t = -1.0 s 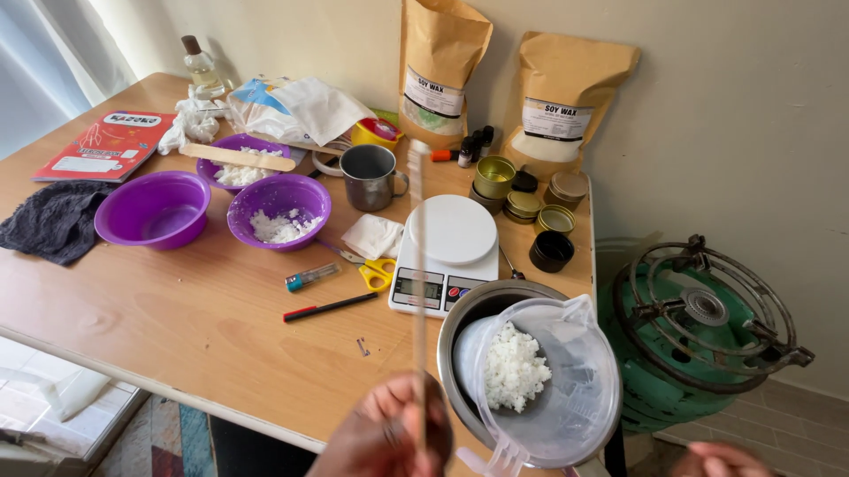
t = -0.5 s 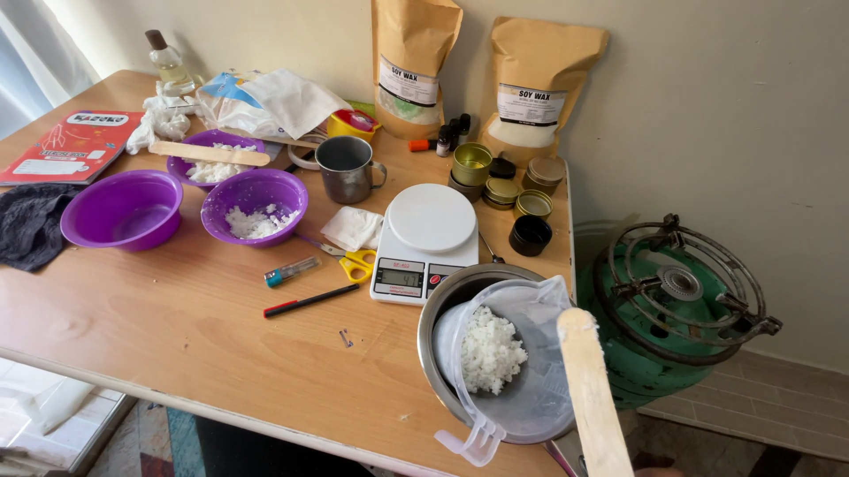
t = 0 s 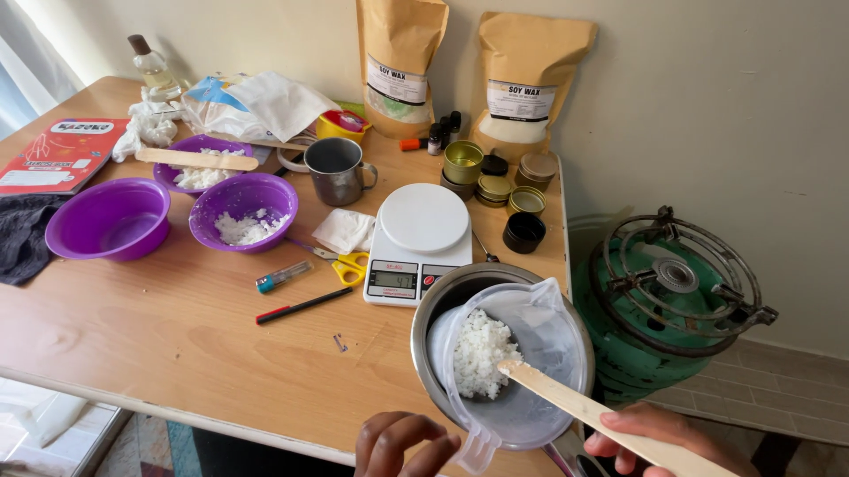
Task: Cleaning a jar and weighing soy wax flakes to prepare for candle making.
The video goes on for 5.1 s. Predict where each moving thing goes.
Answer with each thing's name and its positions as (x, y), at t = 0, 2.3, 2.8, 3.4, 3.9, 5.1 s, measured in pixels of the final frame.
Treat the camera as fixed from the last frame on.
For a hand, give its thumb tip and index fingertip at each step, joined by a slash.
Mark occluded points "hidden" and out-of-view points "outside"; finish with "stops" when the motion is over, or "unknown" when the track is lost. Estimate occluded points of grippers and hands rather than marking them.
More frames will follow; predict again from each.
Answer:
wooden stirring stick: (613, 424) (553, 418) (561, 365) (560, 381) (549, 345) (552, 346)
clear plastic measuring jug with wax flakes: (509, 367) (489, 322) (508, 358) (495, 342) (505, 345) (501, 338)
left hand: (460, 449)/(458, 434) (434, 380)/(420, 383) (449, 419)/(426, 371) (443, 406)/(421, 362) (446, 399)/(429, 361) (455, 396)/(433, 357)
right hand: (647, 471)/(606, 418) (745, 437)/(715, 404) (593, 410)/(590, 376) (601, 403)/(579, 384) (573, 365)/(566, 353) (567, 358)/(561, 354)

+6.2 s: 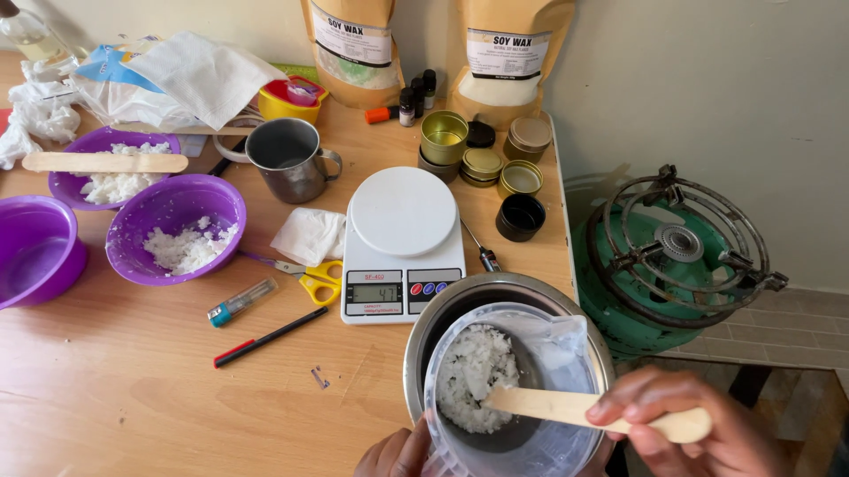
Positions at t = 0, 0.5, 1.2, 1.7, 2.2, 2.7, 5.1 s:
wooden stirring stick: (597, 412) (605, 391) (616, 414) (610, 443) (559, 452) (560, 437) (622, 444)
clear plastic measuring jug with wax flakes: (511, 390) (517, 392) (536, 402) (525, 396) (515, 390) (529, 394) (538, 407)
left hand: (440, 442)/(428, 408) (445, 450)/(435, 413) (458, 458)/(441, 411) (456, 448)/(440, 412) (481, 467)/(443, 399) (477, 454)/(447, 406) (458, 460)/(449, 417)
right hand: (639, 434)/(627, 421) (648, 423)/(635, 407) (655, 433)/(641, 421) (649, 465)/(635, 450) outside/(574, 448) outside/(581, 426) (658, 462)/(654, 465)

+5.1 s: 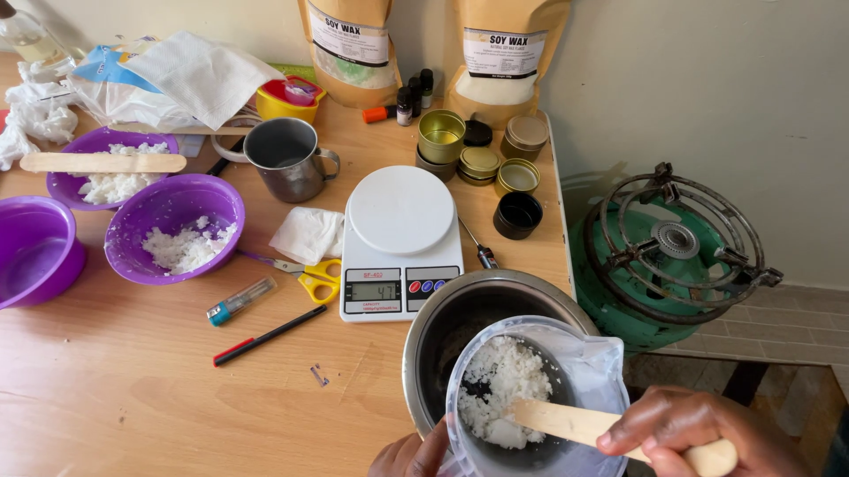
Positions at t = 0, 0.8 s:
right hand: (652, 451)/(648, 453) outside/(623, 453)

